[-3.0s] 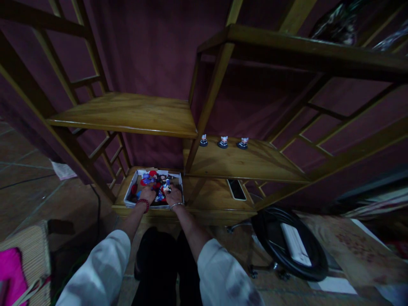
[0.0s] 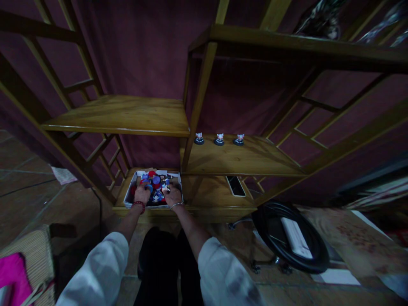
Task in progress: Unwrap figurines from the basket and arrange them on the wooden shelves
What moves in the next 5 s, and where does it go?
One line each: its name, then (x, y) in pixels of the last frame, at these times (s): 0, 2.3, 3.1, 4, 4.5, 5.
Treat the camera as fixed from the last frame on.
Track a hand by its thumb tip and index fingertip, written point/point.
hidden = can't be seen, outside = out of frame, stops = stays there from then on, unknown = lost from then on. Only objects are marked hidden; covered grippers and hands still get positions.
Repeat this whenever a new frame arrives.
small white and black figurine: (166, 189) (177, 208) (197, 249) (207, 278) (201, 285) (194, 278)
round light blue figurine base: hidden (169, 216) (183, 262) (188, 268) (189, 284) (181, 282)
left hand: (148, 187)/(150, 185) (165, 210)/(169, 213) (177, 254)/(185, 254) (182, 269)/(186, 262) (182, 273)/(188, 283) (175, 270)/(181, 274)
right hand: (165, 190)/(165, 188) (176, 214)/(173, 206) (193, 260)/(192, 241) (202, 293)/(198, 268) (198, 303)/(196, 277) (190, 293)/(188, 267)

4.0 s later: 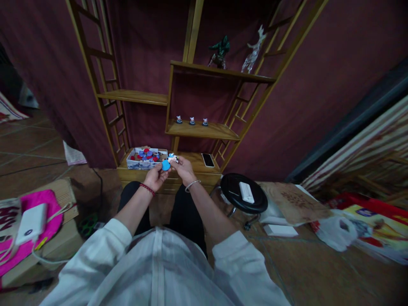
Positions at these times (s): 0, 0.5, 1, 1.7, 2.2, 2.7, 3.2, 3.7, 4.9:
small white and black figurine: (173, 159) (169, 157) (168, 162) (167, 155) stops
left hand: (163, 165)/(165, 162) (163, 161)/(165, 162) (159, 164)/(162, 164) (159, 161)/(161, 156) (158, 160)/(160, 159) stops
right hand: (170, 161)/(170, 158) (167, 160)/(168, 157) (165, 164)/(165, 160) (166, 157)/(166, 153) (166, 158)/(166, 154) (165, 157)/(165, 153) (165, 157)/(165, 153) (165, 158)/(164, 153) (165, 156)/(161, 152)

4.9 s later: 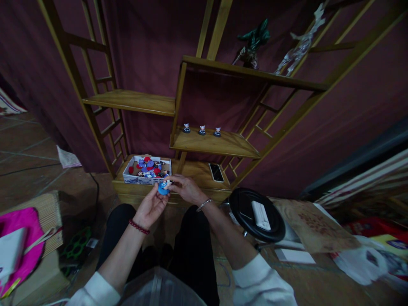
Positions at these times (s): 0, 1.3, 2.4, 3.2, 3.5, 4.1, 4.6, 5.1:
small white and black figurine: (166, 184) (166, 184) (167, 183) (175, 181) (176, 181) (179, 179) (186, 175) (196, 169)
round light blue figurine base: (163, 190) (163, 189) (164, 188) (171, 187) (172, 188) (175, 185) (182, 182) (192, 175)
left hand: (158, 185)/(163, 184) (159, 185)/(164, 183) (161, 186)/(164, 183) (168, 185)/(170, 181) (169, 185)/(172, 182) (171, 183)/(174, 180) (178, 179)/(181, 176) (187, 172)/(190, 170)
right hand: (168, 187)/(163, 180) (166, 187)/(161, 180) (169, 187)/(165, 177) (174, 185)/(174, 178) (176, 186)/(175, 179) (179, 184)/(178, 175) (186, 180)/(184, 173) (195, 174)/(195, 165)

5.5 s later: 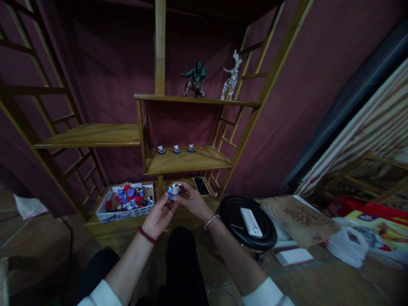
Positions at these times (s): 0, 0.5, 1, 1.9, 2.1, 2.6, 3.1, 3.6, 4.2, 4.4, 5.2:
small white and black figurine: (175, 189) (183, 182) (186, 181) (182, 187) (181, 189) (180, 191) (178, 197) (178, 206) (180, 205) (180, 202) (182, 198)
round light blue figurine base: (171, 196) (181, 188) (184, 187) (179, 194) (179, 196) (177, 198) (176, 205) (177, 215) (177, 213) (178, 209) (180, 204)
left hand: (169, 194)/(170, 191) (177, 187)/(179, 185) (181, 188)/(181, 186) (179, 194)/(179, 190) (178, 196)/(179, 192) (177, 199)/(177, 196) (175, 206)/(176, 203) (175, 214)/(176, 212) (177, 214)/(177, 211) (177, 208)/(177, 206) (179, 204)/(179, 201)
right hand: (173, 198)/(173, 185) (181, 192)/(181, 184) (184, 190)/(184, 181) (181, 191)/(179, 186) (181, 194)/(179, 188) (179, 196)/(177, 191) (178, 203)/(176, 198) (178, 211)/(176, 206) (179, 210)/(177, 205) (180, 206)/(178, 200) (182, 202)/(180, 197)

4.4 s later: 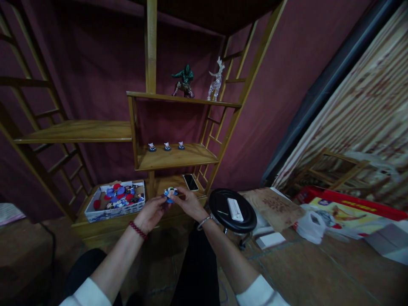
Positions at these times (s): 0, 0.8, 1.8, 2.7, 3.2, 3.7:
small white and black figurine: (171, 192) (173, 189) (174, 181) (176, 181) (174, 173) (174, 169)
round light blue figurine base: (170, 199) (171, 195) (172, 187) (174, 187) (173, 179) (172, 175)
left hand: (169, 198)/(169, 196) (170, 195)/(171, 192) (171, 186)/(171, 184) (173, 187)/(174, 185) (171, 180)/(172, 176) (172, 176)/(172, 172)
right hand: (171, 196)/(169, 191) (173, 192)/(171, 189) (174, 184)/(172, 180) (176, 185)/(174, 180) (174, 177)/(172, 174) (174, 173)/(172, 170)

